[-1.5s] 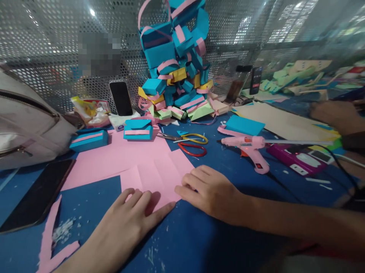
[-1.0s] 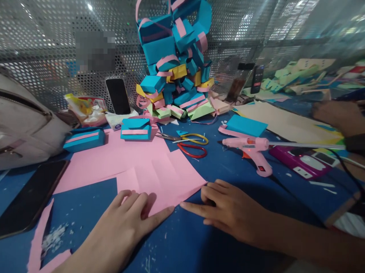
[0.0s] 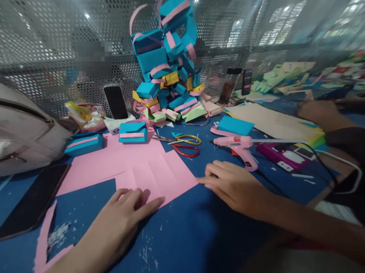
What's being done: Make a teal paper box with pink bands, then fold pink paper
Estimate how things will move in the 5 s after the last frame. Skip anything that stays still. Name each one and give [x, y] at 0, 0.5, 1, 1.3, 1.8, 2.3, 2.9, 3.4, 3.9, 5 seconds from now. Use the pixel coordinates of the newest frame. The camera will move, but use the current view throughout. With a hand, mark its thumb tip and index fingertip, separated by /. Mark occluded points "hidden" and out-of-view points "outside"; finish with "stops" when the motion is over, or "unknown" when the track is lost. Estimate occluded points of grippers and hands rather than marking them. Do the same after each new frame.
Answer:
creased pink paper sheet: [155, 180] [151, 188] [152, 183] stops
left hand: [136, 211]/[163, 199] [120, 217]/[130, 214] [137, 219]/[156, 206] [128, 225]/[149, 212] [115, 242]/[135, 222] [120, 236]/[136, 220] [134, 211]/[136, 217] [136, 199]/[136, 202] [129, 232]/[142, 210] [132, 245]/[143, 214]
right hand: [206, 182]/[197, 182] [182, 185]/[186, 189] [180, 193]/[172, 196] [188, 191]/[179, 194] [221, 183]/[200, 185] [164, 219]/[149, 219] [166, 215]/[148, 218] [163, 212]/[148, 216] [157, 214]/[148, 215] [161, 217]/[145, 216]

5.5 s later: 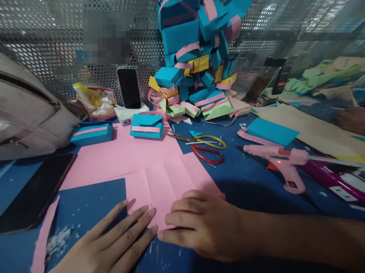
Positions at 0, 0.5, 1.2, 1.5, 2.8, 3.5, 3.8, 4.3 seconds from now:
creased pink paper sheet: [169, 189] [168, 191] [168, 194] [167, 197] [169, 193] stops
left hand: [143, 271]/[159, 233] [135, 267]/[157, 230] outside/[155, 233] outside/[155, 236] outside/[160, 232] outside/[157, 228] outside/[156, 225] [148, 271]/[155, 215]
right hand: [182, 243]/[162, 236] [180, 252]/[159, 238] [181, 251]/[158, 243] [180, 255]/[158, 246] [177, 260]/[157, 241] [179, 262]/[158, 240] [178, 256]/[158, 240] [177, 253]/[158, 242]

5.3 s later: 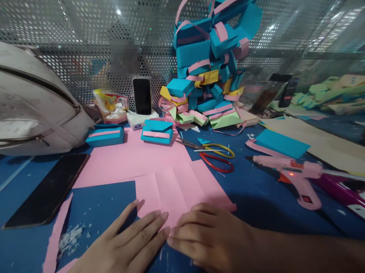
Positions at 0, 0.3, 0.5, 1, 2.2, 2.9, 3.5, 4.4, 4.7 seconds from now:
creased pink paper sheet: [180, 196] [180, 195] [179, 195] [182, 197] [185, 221] [178, 215] [174, 205] [171, 199] [172, 200]
left hand: [158, 268]/[169, 234] outside/[166, 236] [140, 262]/[154, 223] [156, 256]/[160, 221] [137, 272]/[156, 249] [184, 267]/[205, 249] [191, 259]/[217, 246] [193, 256]/[215, 239] [177, 254]/[217, 237]
right hand: [192, 264]/[170, 247] [189, 258]/[170, 245] [190, 259]/[169, 245] [192, 262]/[169, 247] [234, 244]/[214, 232] [235, 246]/[219, 241] [210, 231]/[215, 222] [200, 209]/[206, 207] [201, 210]/[206, 208]

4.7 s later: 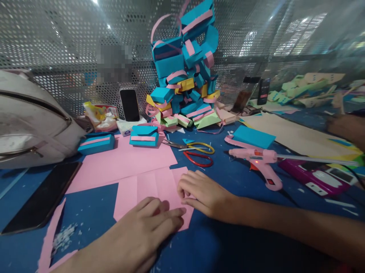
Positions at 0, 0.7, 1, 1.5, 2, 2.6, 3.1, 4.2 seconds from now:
left hand: [157, 238]/[189, 220] [163, 241]/[192, 221] [167, 239]/[192, 221] [171, 238]/[192, 221] [170, 236]/[193, 220] [169, 243]/[195, 225] [164, 237]/[190, 217] [174, 240]/[193, 233]
right hand: [181, 202]/[185, 199] [181, 198]/[184, 199] [184, 200]/[185, 198] [199, 222]/[201, 219] [205, 203]/[209, 205] [203, 197]/[210, 202] [196, 224]/[195, 222] [200, 229]/[196, 228]

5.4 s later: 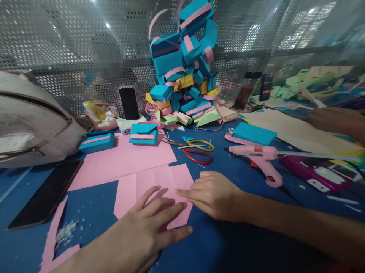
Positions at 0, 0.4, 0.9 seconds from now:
right hand: [189, 198]/[175, 193] [200, 224]/[198, 221] unknown

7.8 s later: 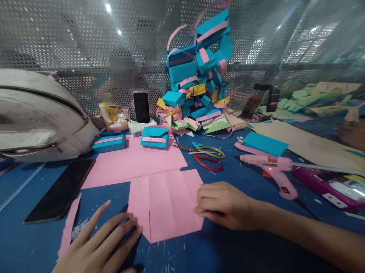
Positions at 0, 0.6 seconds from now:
left hand: [135, 262]/[144, 230] [135, 250]/[141, 215]
right hand: [202, 212]/[198, 216] [201, 201]/[194, 195]

